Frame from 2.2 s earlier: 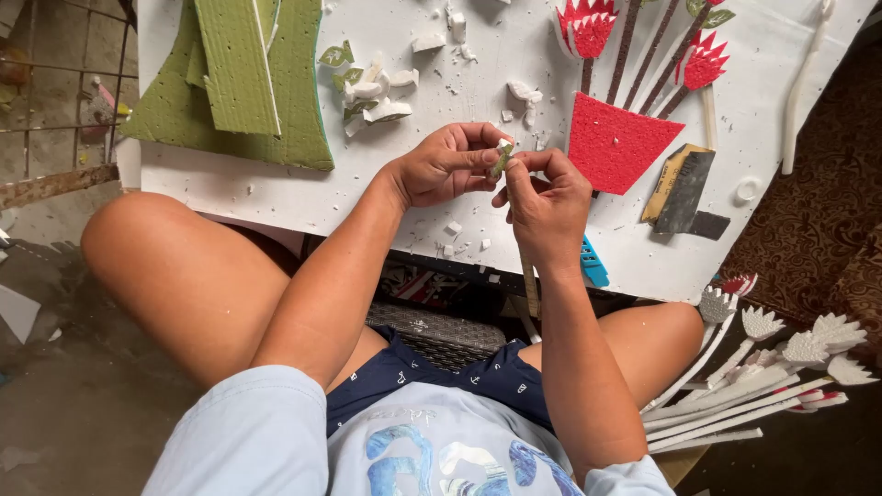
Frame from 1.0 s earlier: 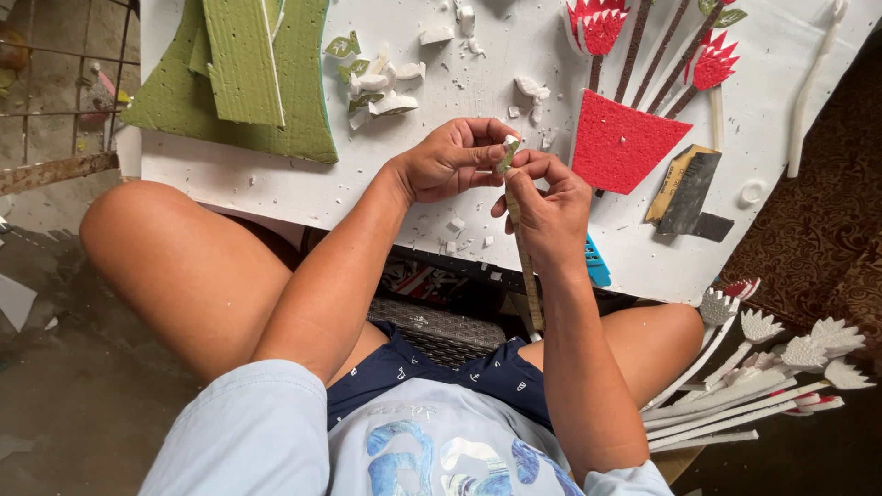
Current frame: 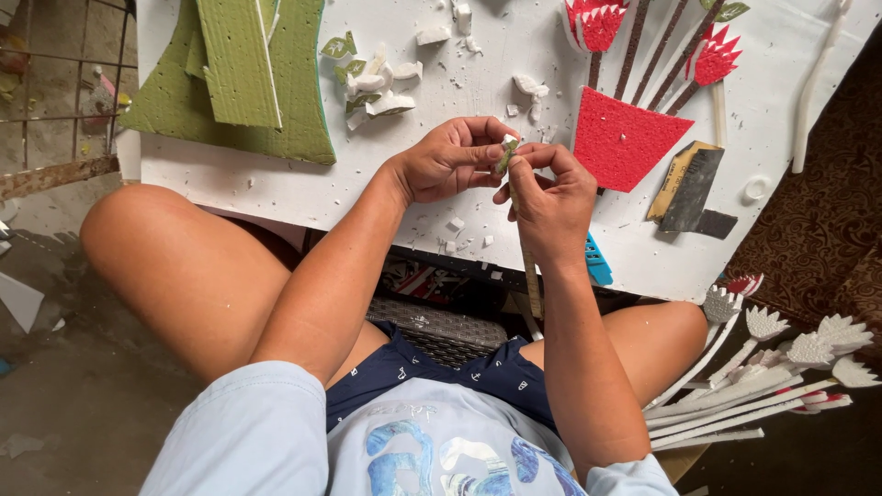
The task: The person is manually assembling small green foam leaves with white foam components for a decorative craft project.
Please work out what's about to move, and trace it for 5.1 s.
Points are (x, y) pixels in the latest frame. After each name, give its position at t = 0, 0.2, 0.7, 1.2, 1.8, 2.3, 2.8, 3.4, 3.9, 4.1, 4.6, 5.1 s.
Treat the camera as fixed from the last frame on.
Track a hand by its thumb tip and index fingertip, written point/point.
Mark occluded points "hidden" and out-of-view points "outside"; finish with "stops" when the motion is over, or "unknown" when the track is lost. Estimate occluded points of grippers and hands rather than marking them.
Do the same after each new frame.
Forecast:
long thin tan carving blade: (525, 247) (525, 247) (523, 248) (521, 253) (524, 247) (527, 250) (523, 245) (534, 214) (525, 237) (523, 240) (532, 226) (528, 228)
right hand: (515, 158)/(510, 165) (514, 163)/(509, 170) (511, 169)/(507, 176) (512, 165)/(507, 172) (517, 160)/(513, 169) (511, 162)/(507, 169) (521, 154)/(516, 164) (554, 157)/(544, 159) (523, 163)/(519, 170) (517, 163)/(510, 170) (553, 153)/(544, 158) (540, 163)/(536, 174)

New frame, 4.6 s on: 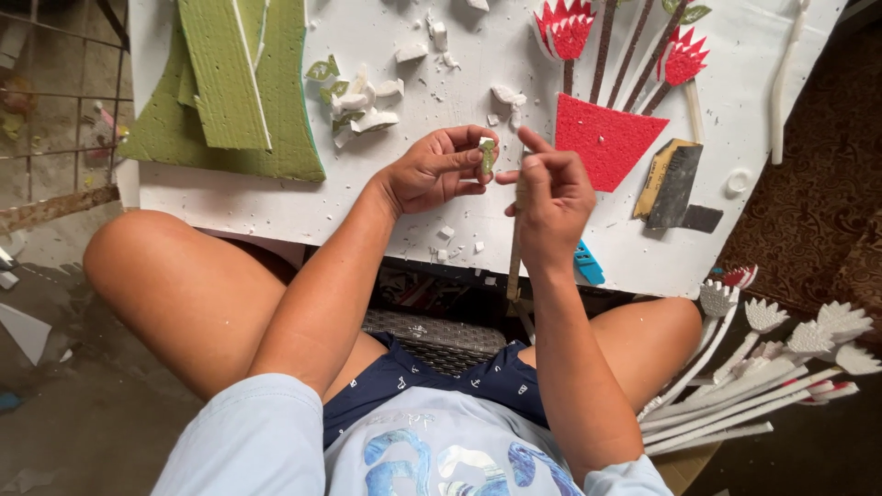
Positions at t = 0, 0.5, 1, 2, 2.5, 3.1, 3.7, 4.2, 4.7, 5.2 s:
left hand: (480, 150)/(497, 138) (477, 149)/(492, 140) (480, 151)/(480, 144) (475, 160)/(477, 137) (486, 155)/(485, 128) (472, 149)/(471, 131) (472, 153)/(467, 138) (475, 155)/(471, 140) (482, 150)/(482, 132) (483, 156)/(486, 138)
right hand: (534, 159)/(525, 165) (523, 170)/(520, 181) (523, 160)/(519, 170) (508, 152)/(505, 161) (508, 144)/(504, 150) (495, 149)/(494, 155) (495, 152)/(494, 155) (494, 149)/(490, 155) (503, 144)/(499, 150) (509, 155)/(503, 158)

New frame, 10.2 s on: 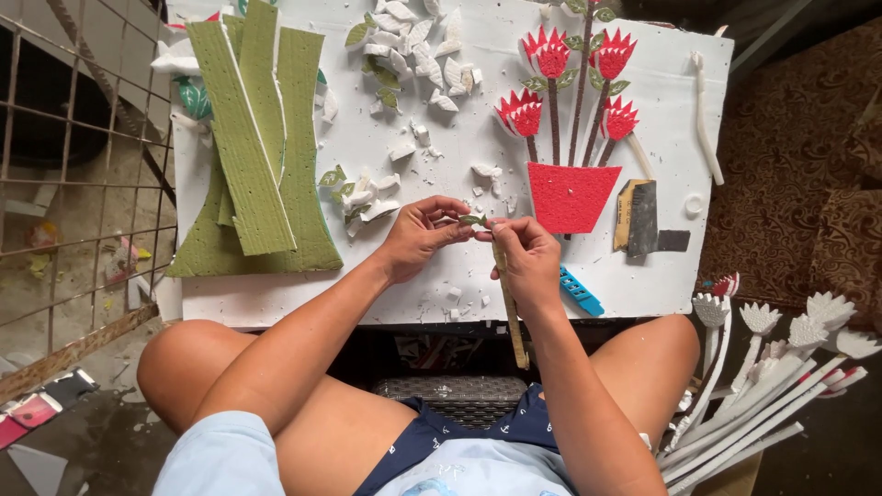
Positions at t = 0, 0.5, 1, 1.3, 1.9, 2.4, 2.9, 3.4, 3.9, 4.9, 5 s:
small green and white foam leaf: (470, 220) (477, 216) (468, 218) (468, 218) (468, 217) (484, 211) (517, 220) (526, 230) (525, 234) (517, 236) (518, 236)
long thin tan carving blade: (507, 299) (507, 295) (499, 296) (498, 297) (497, 300) (522, 307) (567, 336) (581, 351) (579, 350) (560, 337) (560, 340)
left hand: (470, 227)/(469, 208) (470, 223)/(470, 202) (468, 222)/(474, 204) (467, 223)/(473, 204) (468, 224)/(474, 204) (485, 222)/(488, 200) (513, 229)/(517, 200) (519, 241)/(524, 210) (518, 243)/(525, 213) (511, 247)/(514, 213) (512, 246)/(514, 212)
right hand: (496, 225)/(494, 230) (493, 221)/(491, 226) (480, 228)/(477, 233) (478, 231)/(476, 234) (477, 228)/(476, 233) (498, 229)/(494, 233) (545, 242)/(542, 251) (549, 259)/(547, 267) (548, 259)/(544, 267) (546, 255)/(537, 262) (549, 252)/(540, 259)

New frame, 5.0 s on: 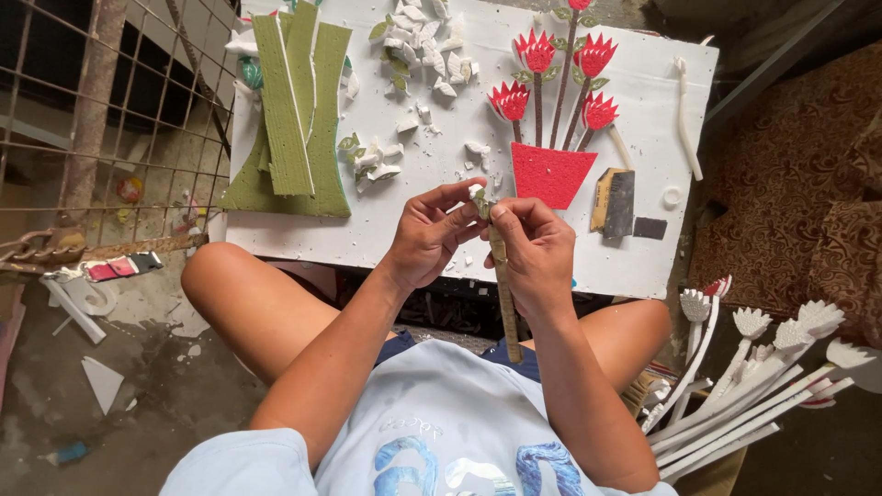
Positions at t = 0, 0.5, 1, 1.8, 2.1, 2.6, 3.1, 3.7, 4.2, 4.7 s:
small green and white foam leaf: (480, 200) (473, 196) (473, 197) (476, 185) (478, 181) (478, 178) (466, 174) (477, 183) (473, 185) (479, 188)
long thin tan carving blade: (503, 287) (507, 289) (509, 292) (503, 277) (504, 271) (499, 267) hidden hidden (512, 277) (505, 280)
left hand: (473, 207)/(479, 179) (467, 203)/(475, 174) (467, 204)/(475, 177) (472, 194)/(478, 169) (473, 191)/(477, 165) (471, 186)/(475, 161) (458, 180)/(467, 156) (461, 183)/(470, 169) (468, 198)/(462, 175) (476, 204)/(473, 185)
right hand: (497, 207)/(491, 215) (486, 216)/(485, 224) (485, 215)/(484, 223) (487, 200)/(484, 208) (490, 194)/(486, 204) (493, 192)/(488, 197) (492, 207)/(489, 214) (492, 196)/(487, 199) (494, 200)/(491, 204) (487, 199)/(483, 203)

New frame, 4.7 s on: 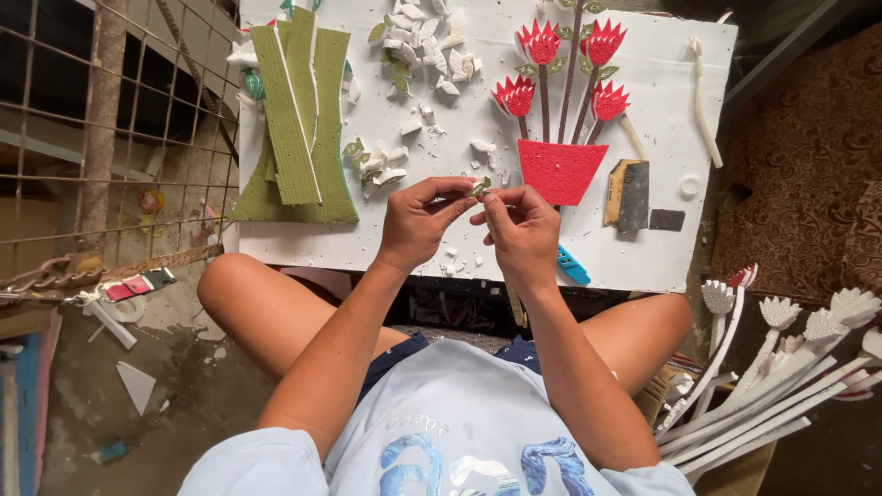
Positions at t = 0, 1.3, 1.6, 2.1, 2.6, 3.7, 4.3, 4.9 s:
small green and white foam leaf: (480, 187) (494, 187) (498, 186) stops
long thin tan carving blade: (510, 280) (517, 287) (521, 288) (524, 290) (526, 291) (525, 291) (523, 290) (510, 268)
left hand: (477, 203)/(473, 185) (481, 195)/(490, 184) (482, 197)/(492, 184) (484, 195)/(491, 183) (487, 192)/(496, 183) stops
right hand: (489, 198)/(485, 202) (497, 199)/(492, 203) (498, 199)/(495, 203) (503, 199)/(499, 203) (501, 198)/(495, 204) (504, 198)/(499, 204) stops

